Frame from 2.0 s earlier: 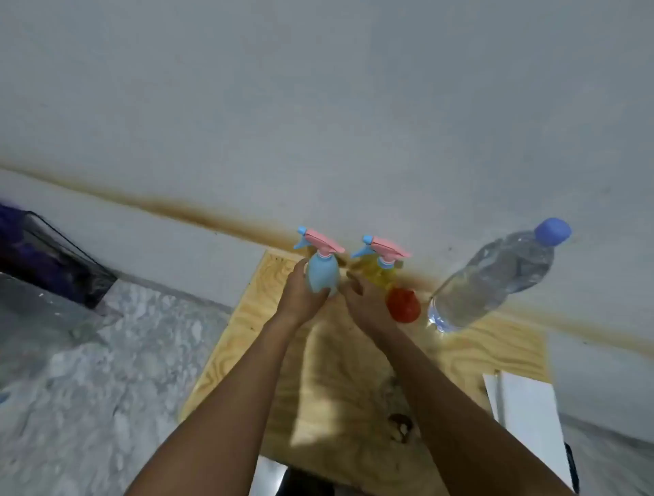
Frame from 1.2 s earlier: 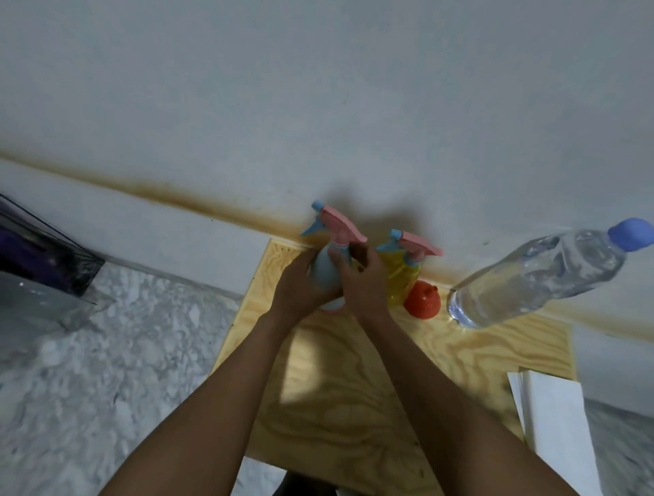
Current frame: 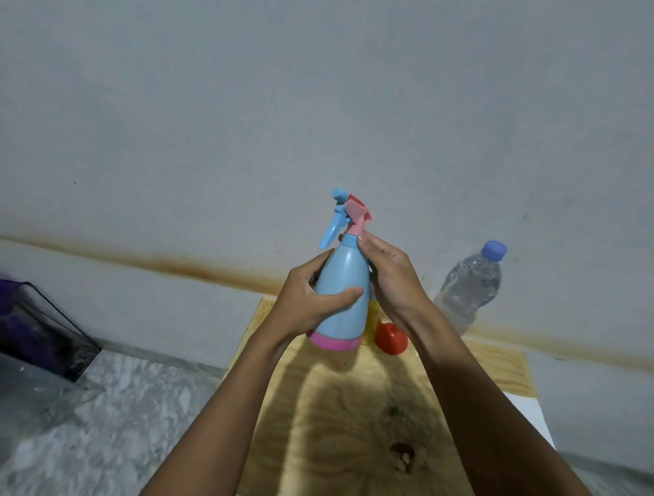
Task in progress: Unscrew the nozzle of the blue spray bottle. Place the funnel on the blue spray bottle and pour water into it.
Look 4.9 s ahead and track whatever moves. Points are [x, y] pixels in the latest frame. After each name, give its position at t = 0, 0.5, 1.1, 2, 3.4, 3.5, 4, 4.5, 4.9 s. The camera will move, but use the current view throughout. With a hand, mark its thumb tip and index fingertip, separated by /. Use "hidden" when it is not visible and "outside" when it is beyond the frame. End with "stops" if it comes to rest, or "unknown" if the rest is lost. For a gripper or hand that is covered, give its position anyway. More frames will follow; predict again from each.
light blue spray bottle body: [342, 292] [355, 301] [352, 298] [354, 297] [352, 380] [352, 385] [353, 386] stops
pink and blue spray nozzle with tube: [354, 211] [381, 222] [383, 220] [372, 226] [412, 342] [404, 351] [388, 366] stops
left hand: [360, 290]/[353, 255] [379, 298]/[368, 263] [380, 297]/[372, 257] [385, 300]/[363, 258] [377, 391]/[353, 361] [379, 395]/[351, 365] [373, 391]/[354, 365] [377, 393]/[357, 370] [375, 390]/[358, 359]
right hand: [356, 235]/[340, 237] [368, 246]/[372, 249] [364, 238]/[373, 238] [366, 248]/[375, 240] [412, 355]/[418, 353] [403, 364]/[409, 364] [386, 377]/[396, 377] [392, 340]/[402, 335] [395, 323]/[394, 323]

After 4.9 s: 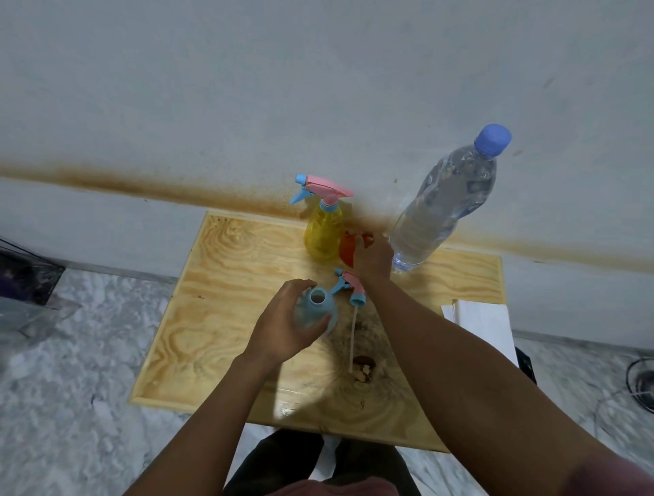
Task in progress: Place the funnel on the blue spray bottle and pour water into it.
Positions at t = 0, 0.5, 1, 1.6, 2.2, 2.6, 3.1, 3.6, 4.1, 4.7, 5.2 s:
red plastic funnel: [352, 248] [361, 253] [344, 251] [320, 256] [313, 281] [318, 284] [312, 285] stops
large clear water bottle: [443, 205] [443, 205] [443, 205] [443, 205] [443, 205] [443, 205] [443, 205] [441, 208] [460, 231] [469, 302] [477, 311]
blue bottle cap: [493, 140] [493, 140] [493, 140] [493, 140] [493, 140] [493, 140] [493, 140] [493, 138] [528, 159] [554, 257] [589, 272]
left hand: [331, 316]/[315, 282] [326, 314]/[311, 285] [314, 264]/[301, 233] [290, 248]/[297, 256] [288, 266]/[293, 275] [293, 261]/[301, 272] [433, 216]/[415, 175] [480, 207]/[451, 169] [510, 227]/[476, 187] [522, 306]/[487, 257] [547, 301]/[514, 245]
right hand: [362, 236]/[362, 235] [377, 245]/[377, 243] [377, 251]/[364, 256] [340, 258]/[335, 277] [338, 278]/[332, 281] [346, 279]/[340, 284] [498, 204]/[501, 195] [481, 152]/[491, 137] [512, 173]/[523, 157] [517, 267]/[528, 238] [545, 264]/[546, 241]

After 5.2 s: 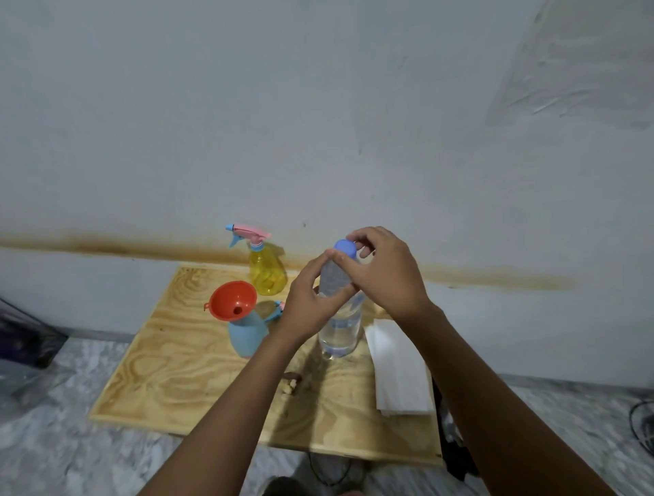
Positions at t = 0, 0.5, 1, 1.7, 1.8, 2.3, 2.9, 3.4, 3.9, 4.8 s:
blue bottle cap: [345, 248] [344, 249] [342, 249] [340, 249] [340, 249] [340, 249] [336, 239] [378, 340] [352, 378] [351, 370]
right hand: [331, 250]/[345, 240] [337, 256]/[339, 239] [338, 254]/[341, 247] [339, 252]/[350, 247] [340, 252]/[351, 248] [343, 253]/[347, 244] [341, 248]/[331, 235] [374, 352]/[382, 334] [353, 375]/[357, 371] [316, 305]/[361, 265]

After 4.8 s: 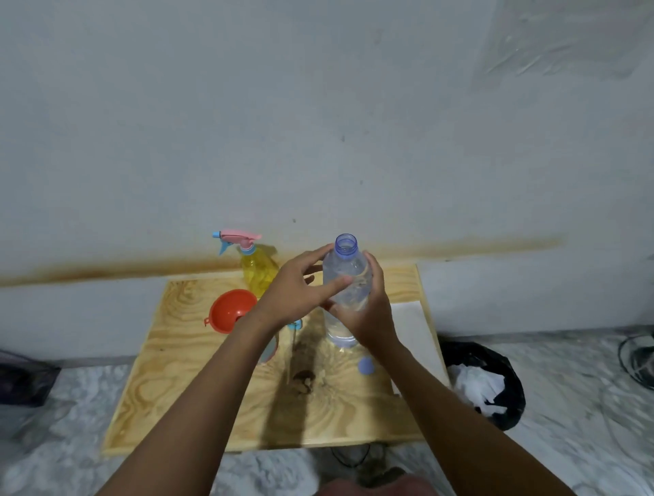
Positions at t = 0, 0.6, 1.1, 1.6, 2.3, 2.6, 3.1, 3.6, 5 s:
large clear water bottle: [345, 292] [343, 286] [324, 297] [304, 349] [303, 374] [308, 376] stops
left hand: [349, 278]/[344, 246] [346, 264]/[334, 236] [226, 281]/[219, 268] [218, 307]/[221, 296] [213, 304]/[218, 293] stops
right hand: [322, 303]/[361, 255] [322, 287]/[349, 243] [304, 279]/[318, 230] [278, 327]/[289, 276] [264, 342]/[268, 312] [267, 344]/[272, 315] [266, 345]/[271, 317] [263, 347]/[267, 320] [264, 343]/[261, 323]

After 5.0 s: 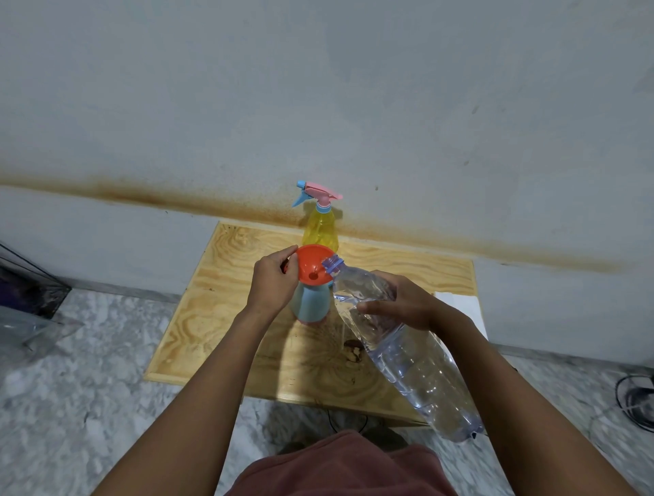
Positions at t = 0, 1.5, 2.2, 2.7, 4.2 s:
large clear water bottle: [403, 348] [399, 342] [413, 270] [421, 252] [428, 250]
right hand: [356, 303]/[352, 283] [351, 301]/[351, 277] [403, 248]/[435, 214] [405, 234]/[447, 213] [329, 266]/[331, 265]

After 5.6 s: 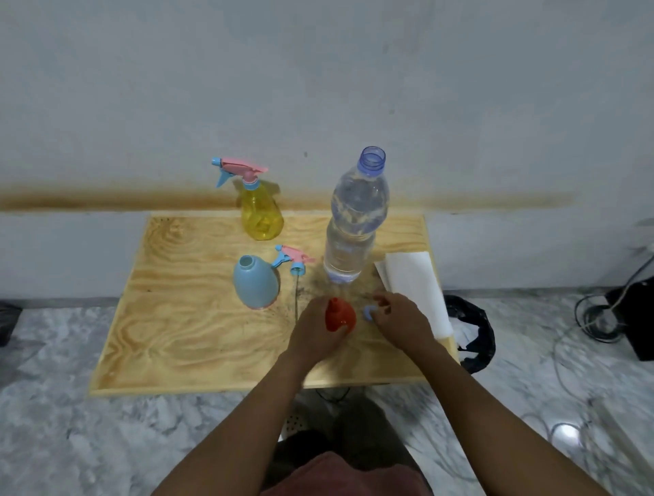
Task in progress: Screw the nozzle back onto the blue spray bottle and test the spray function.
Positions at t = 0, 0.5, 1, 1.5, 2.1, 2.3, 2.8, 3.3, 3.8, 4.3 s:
light blue spray bottle body: [255, 282] [255, 282] [256, 278] [258, 279] [231, 275] [219, 269] [214, 263] [220, 254] [227, 249] [230, 244]
pink and blue spray nozzle with tube: [294, 256] [294, 256] [294, 256] [289, 253] [265, 190] [247, 132] [205, 131] [191, 179] [181, 166] [199, 150]
red plastic funnel: [340, 315] [339, 312] [324, 317] stops
left hand: [351, 325]/[334, 298] [348, 324]/[336, 296] [269, 274]/[240, 253] [269, 287]/[245, 262] [239, 291]/[216, 258] [228, 289]/[204, 253] [220, 284]/[196, 237] [226, 264]/[199, 227] [231, 259]/[205, 212] [235, 248]/[208, 199]
right hand: [369, 307]/[374, 296] [367, 310]/[364, 305] [300, 270]/[300, 260] [285, 265]/[305, 257] [266, 210]/[260, 206] [242, 158]/[241, 145] [201, 160]/[203, 141] [192, 205]/[195, 182] [199, 192]/[197, 196] [179, 201]/[204, 179]

